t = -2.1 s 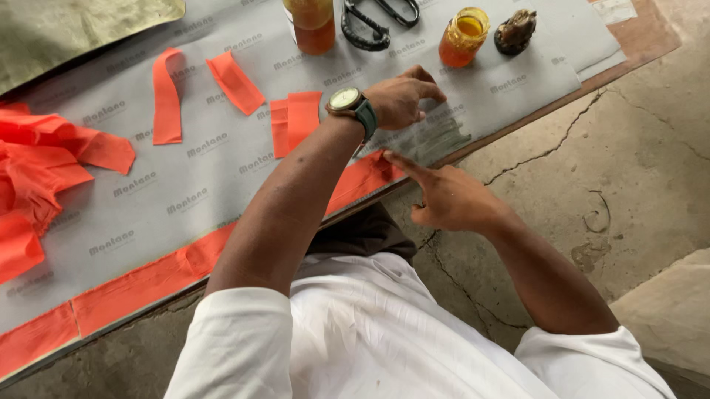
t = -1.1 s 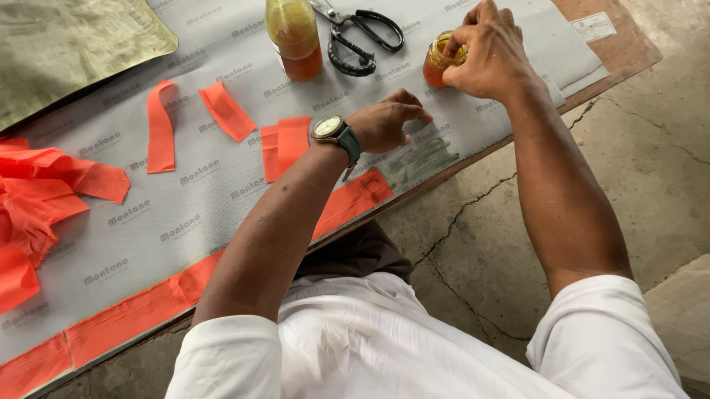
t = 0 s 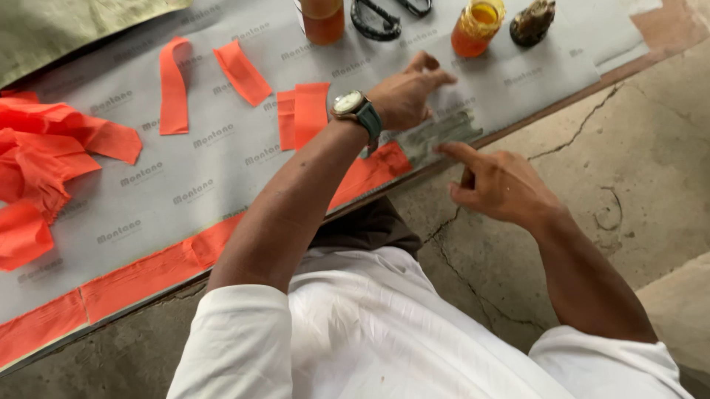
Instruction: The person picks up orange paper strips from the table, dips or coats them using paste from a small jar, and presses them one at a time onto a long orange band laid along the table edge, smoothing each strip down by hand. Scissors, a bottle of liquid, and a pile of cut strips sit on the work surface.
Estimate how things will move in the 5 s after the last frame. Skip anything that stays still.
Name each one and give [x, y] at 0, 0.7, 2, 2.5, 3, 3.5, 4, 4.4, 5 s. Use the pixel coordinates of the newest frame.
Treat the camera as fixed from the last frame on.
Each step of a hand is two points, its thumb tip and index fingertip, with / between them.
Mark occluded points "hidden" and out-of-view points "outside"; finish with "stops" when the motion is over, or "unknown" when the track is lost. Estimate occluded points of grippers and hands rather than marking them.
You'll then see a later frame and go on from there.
orange paper strip: [312, 111] [312, 111] [315, 116] [358, 97] [388, 70] [438, 61] [451, 64] [452, 66] [455, 71]
short creased orange paper strip: [286, 120] [286, 120] [286, 120] [286, 120] [286, 120] [286, 120] [293, 78] outside [290, 125]
left hand: [425, 116]/[449, 81] [425, 97]/[430, 86] [313, 69]/[312, 65] [341, 53]/[331, 50] [349, 40]/[340, 34] [291, 90]/[317, 78] [289, 93]/[301, 73] [288, 92]/[274, 45] [282, 102]/outside
right hand: [455, 198]/[431, 153] [471, 189]/[452, 121] [534, 106]/[560, 69] [439, 146]/[490, 64] [419, 67]/[451, 4] [448, 62]/[487, 7] [460, 67]/[500, 7] [461, 69]/[506, 1] [464, 75]/[506, 4]

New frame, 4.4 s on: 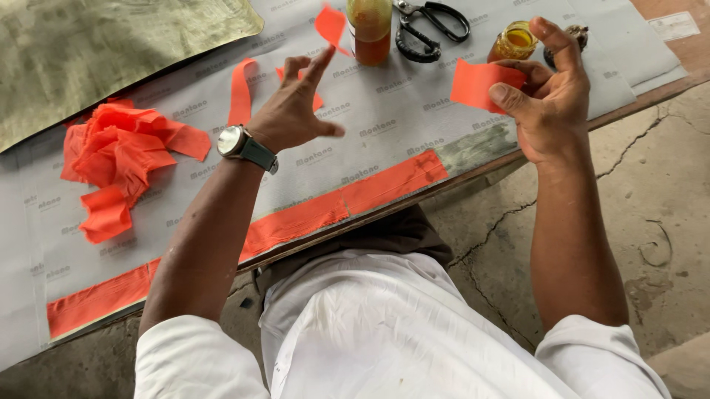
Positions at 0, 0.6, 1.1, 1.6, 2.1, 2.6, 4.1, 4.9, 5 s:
small glass jar of orange paste: [511, 44] [511, 44] [511, 44] [511, 44] [511, 44] [511, 44] [517, 51] [540, 121] [539, 125]
orange paper strip: [485, 86] [486, 91] [488, 135] [486, 152] [481, 154] [479, 152] stops
short creased orange paper strip: [332, 28] [335, 134] stops
left hand: [334, 109]/[327, 68] [328, 117]/[312, 29] [465, 140]/[475, 77] [453, 157]/[450, 114] [450, 155]/[454, 118] [444, 155]/[452, 122] [437, 181]/[437, 164] [438, 209]/[451, 180] [440, 206]/[453, 177]
right hand: [493, 89]/[535, 33] [496, 95]/[535, 35] [507, 133]/[534, 62] [504, 149]/[530, 99] [499, 151]/[526, 103] [493, 148]/[521, 99] [494, 75]/[549, 19] [496, 145]/[550, 85] [497, 151]/[557, 93]

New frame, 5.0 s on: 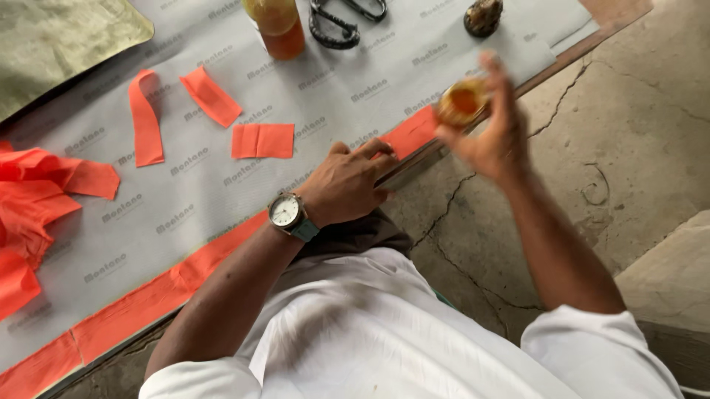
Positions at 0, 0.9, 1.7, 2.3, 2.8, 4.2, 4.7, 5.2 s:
small glass jar of orange paste: [461, 105] [436, 113] [391, 140] [381, 129] [391, 139] [434, 110] [401, 103] [454, 81]
left hand: [388, 196]/[396, 163] [388, 190]/[391, 171] [374, 177]/[345, 144] [369, 175]/[341, 141] [370, 174]/[343, 138] [366, 191]/[345, 130] [362, 186]/[346, 133] [358, 183]/[379, 165]
right hand: [436, 128]/[481, 61] [410, 129]/[454, 58] [382, 164]/[402, 87] [369, 152]/[382, 74] [380, 163]/[390, 88] [411, 137]/[450, 52] [385, 134]/[404, 50] [425, 105]/[462, 27]

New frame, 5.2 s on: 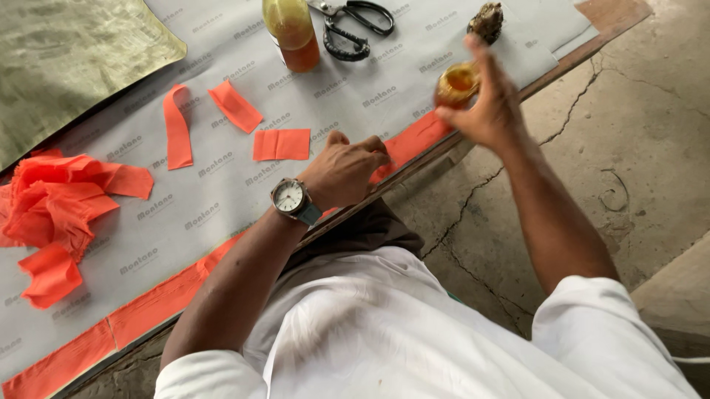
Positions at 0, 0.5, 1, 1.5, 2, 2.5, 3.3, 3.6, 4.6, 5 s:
small glass jar of orange paste: [457, 88] [443, 133] [416, 136] [406, 140] [405, 111] [452, 42] [423, 38] stops
short creased orange paper strip: [282, 145] [282, 145] [282, 145] [282, 145] [282, 145] [282, 145] [298, 146] [301, 126] [328, 130] [393, 108]
dark brown lumpy object: [486, 23] [486, 23] [486, 23] [486, 23] [486, 23] [486, 23] [486, 23] [484, 5] [481, 11] [479, 13]
left hand: [368, 186]/[388, 169] [368, 188]/[389, 170] [372, 187]/[386, 160] [373, 198]/[384, 159] [380, 200]/[375, 170] [378, 203]/[375, 184] [288, 141]/[287, 138] [296, 125]/[282, 122] [331, 142]/[335, 130] [388, 128]/[400, 105]
right hand: [431, 112]/[463, 38] [432, 153]/[465, 82] [402, 157]/[423, 103] [399, 163]/[409, 93] [398, 139]/[426, 71] [441, 70]/[476, 5] [478, 51]/outside [468, 31]/outside [469, 36]/[428, 32] [506, 26]/outside

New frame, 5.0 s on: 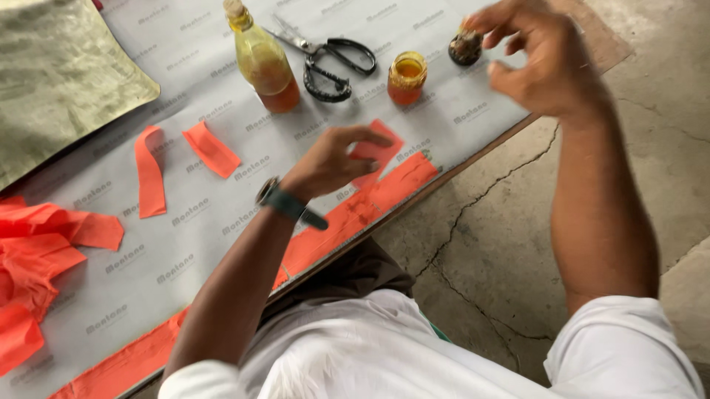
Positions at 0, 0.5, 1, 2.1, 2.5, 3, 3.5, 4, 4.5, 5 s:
short creased orange paper strip: [378, 146] [465, 140] [408, 130] [392, 128] stops
left hand: [374, 166]/[385, 143] [441, 153]/[472, 141] [410, 153]/[429, 126] [396, 159]/[402, 120] stops
right hand: [492, 68]/[470, 39] [450, 81]/[411, 75] [568, 175]/[573, 81] [450, 218]/[443, 143] [480, 188]/[464, 128] [441, 78]/[411, 73] [465, 99]/[437, 90] [468, 198]/[458, 133] [472, 198]/[442, 158] [473, 186]/[440, 169]

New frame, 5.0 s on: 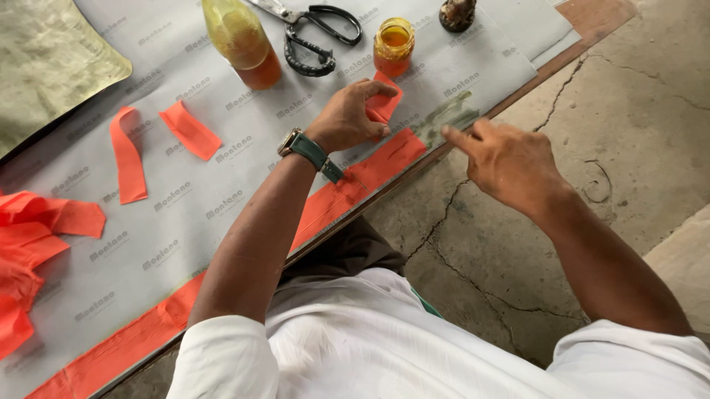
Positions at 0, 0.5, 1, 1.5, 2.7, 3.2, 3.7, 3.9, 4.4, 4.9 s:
right hand: [468, 159]/[434, 142] [467, 92]/[465, 75] [415, 65]/[403, 46] [495, 65]/[472, 54] [462, 173]/[441, 139] [470, 166]/[458, 125] [513, 142]/[489, 104] [505, 152]/[491, 110] [459, 181]/[435, 111] [471, 175]/[439, 135]

